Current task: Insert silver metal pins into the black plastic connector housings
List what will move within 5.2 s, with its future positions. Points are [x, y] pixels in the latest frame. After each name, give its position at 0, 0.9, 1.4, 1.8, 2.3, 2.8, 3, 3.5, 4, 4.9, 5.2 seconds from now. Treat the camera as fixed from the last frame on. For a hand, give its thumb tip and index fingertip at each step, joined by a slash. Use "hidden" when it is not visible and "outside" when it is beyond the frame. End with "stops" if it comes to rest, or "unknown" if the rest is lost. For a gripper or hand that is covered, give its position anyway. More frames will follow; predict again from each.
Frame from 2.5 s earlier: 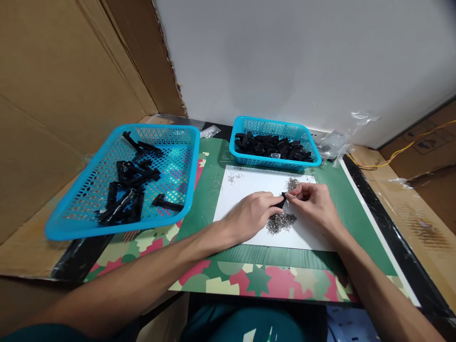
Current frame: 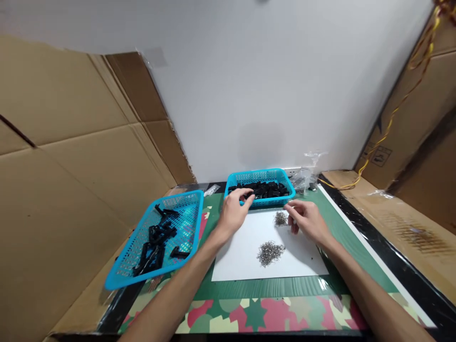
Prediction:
black plastic connector housing: hidden hidden hidden hidden [161, 218] [227, 216] [264, 220] [266, 219] [266, 220] [265, 221] [272, 221]
left hand: [253, 195]/[254, 192] [251, 176]/[250, 172] [183, 221]/[176, 223] [184, 235]/[177, 233] [168, 218]/[160, 223] [229, 206]/[221, 209] [267, 208]/[261, 211] [271, 221]/[273, 217] [272, 224]/[275, 229] [272, 228]/[270, 212] [278, 233]/[276, 213]
right hand: [284, 206]/[285, 214] [286, 199]/[283, 208] [285, 209]/[286, 220] [291, 206]/[293, 215] [293, 227]/[293, 229] [287, 226]/[292, 231] [285, 216]/[290, 222] [275, 218]/[280, 225] [272, 222]/[279, 228] [281, 217]/[285, 221] [284, 214]/[288, 218]

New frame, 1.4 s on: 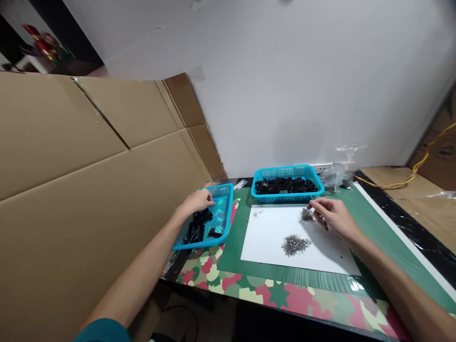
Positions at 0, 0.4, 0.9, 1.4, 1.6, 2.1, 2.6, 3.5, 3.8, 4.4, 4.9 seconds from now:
black plastic connector housing: hidden hidden [200, 201] [251, 201] [285, 208] [288, 208] [288, 209] [288, 210] [295, 211] [300, 222] [301, 224]
left hand: [216, 205]/[211, 206] [217, 217]/[211, 215] [205, 201]/[199, 204] [254, 192]/[247, 196] [288, 197]/[283, 200] [293, 210]/[296, 207] [294, 213]/[298, 218] [294, 217]/[293, 202] [300, 222]/[299, 203] [303, 227]/[304, 225] [303, 228]/[302, 231]
right hand: [308, 200]/[309, 211] [314, 197]/[317, 206] [317, 219]/[318, 222] [311, 217]/[316, 223] [308, 206]/[314, 213] [297, 207]/[302, 214] [294, 211]/[301, 217] [304, 208]/[308, 212] [307, 205]/[311, 209] [310, 219]/[315, 224] [309, 221]/[312, 225]

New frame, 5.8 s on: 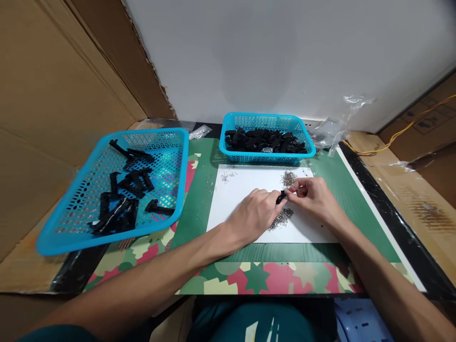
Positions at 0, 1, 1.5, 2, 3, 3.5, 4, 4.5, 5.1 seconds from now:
black plastic connector housing: [280, 198] [281, 198] [282, 199] [267, 176] [265, 183] [265, 184] [276, 181] [279, 186] [275, 180]
left hand: [285, 202]/[277, 202] [287, 204]/[281, 199] [287, 204]/[283, 198] [272, 176]/[274, 173] [273, 181]/[277, 186] [275, 182]/[279, 187] [283, 188]/[289, 189] [286, 189]/[281, 199] [283, 187]/[279, 196]
right hand: [286, 193]/[292, 199] [289, 179]/[291, 184] [288, 180]/[292, 187] [287, 185]/[280, 190] [282, 198]/[279, 200] [285, 198]/[283, 200] [291, 191]/[292, 189] [289, 192]/[288, 193] [281, 192]/[281, 192]

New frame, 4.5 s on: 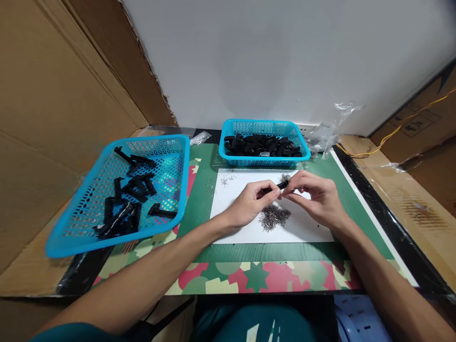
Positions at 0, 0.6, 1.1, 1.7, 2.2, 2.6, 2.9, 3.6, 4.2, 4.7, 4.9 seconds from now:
black plastic connector housing: [276, 188] [273, 182] [273, 178] [278, 180] [281, 179] [281, 185] [276, 191] [281, 196] [277, 199] stops
thin metal insertion tool: hidden hidden hidden [286, 202] [287, 198] hidden hidden hidden [290, 180] stops
left hand: [283, 190]/[279, 201] [280, 188]/[277, 198] [278, 188]/[270, 170] [280, 190]/[283, 180] [280, 188]/[288, 184] [276, 184]/[280, 201] [279, 198]/[277, 185] [275, 201]/[273, 198] [276, 204]/[277, 201] stops
right hand: [286, 193]/[285, 194] [279, 194]/[279, 194] [288, 190]/[282, 193] [285, 193]/[278, 196] [282, 191]/[276, 193] [286, 190]/[278, 194] [286, 190]/[279, 195] [304, 172]/[295, 166] [277, 187]/[280, 195] stops

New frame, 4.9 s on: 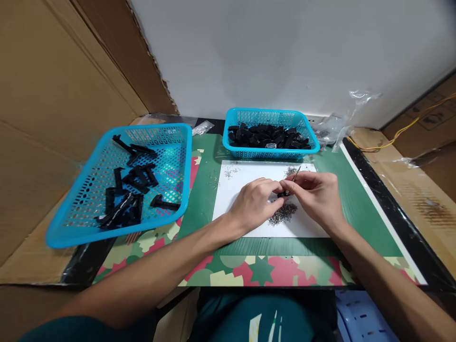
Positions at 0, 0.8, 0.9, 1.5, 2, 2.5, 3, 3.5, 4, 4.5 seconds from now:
black plastic connector housing: [283, 193] [280, 159] [274, 153] hidden hidden hidden hidden hidden hidden hidden
black plastic connector housing: hidden hidden hidden hidden hidden hidden hidden [139, 158] [276, 189] [280, 179]
thin metal insertion tool: [296, 175] [321, 156] [321, 155] [312, 161] [319, 160] [323, 159] [322, 162] hidden hidden hidden
left hand: [282, 197]/[284, 194] [274, 165]/[273, 162] [273, 159]/[272, 156] [247, 118]/[242, 110] [241, 113]/[237, 113] [161, 122]/[165, 127] [150, 170]/[144, 160] [134, 146]/[133, 149] [282, 163]/[278, 172] [283, 179]/[267, 179]
right hand: [282, 182]/[283, 188] [319, 159]/[313, 159] [318, 159]/[312, 160] [311, 163]/[299, 164] [319, 165]/[308, 161] [326, 167]/[315, 157] [323, 171]/[312, 161] [294, 191]/[287, 192] [288, 197]/[288, 201] [297, 181]/[297, 185]

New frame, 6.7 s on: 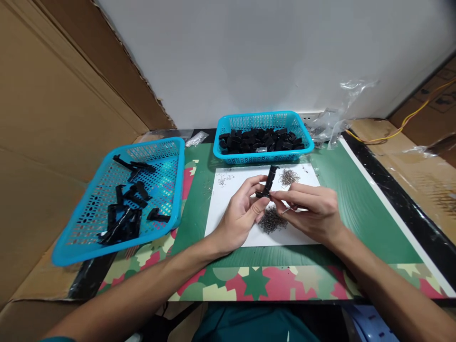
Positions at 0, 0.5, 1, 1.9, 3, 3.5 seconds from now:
black plastic connector housing: [269, 183] [269, 180] [270, 181] [272, 181] [264, 193] [256, 170]
left hand: [272, 197]/[268, 179] [272, 194]/[268, 184] [272, 196]/[269, 184] [269, 189]/[272, 181] [265, 197]/[266, 190] [252, 179]/[249, 174]
right hand: [279, 198]/[272, 202] [282, 194]/[274, 202] [281, 197]/[275, 201] [278, 195]/[268, 198] [280, 193]/[274, 196] [280, 188]/[282, 190]

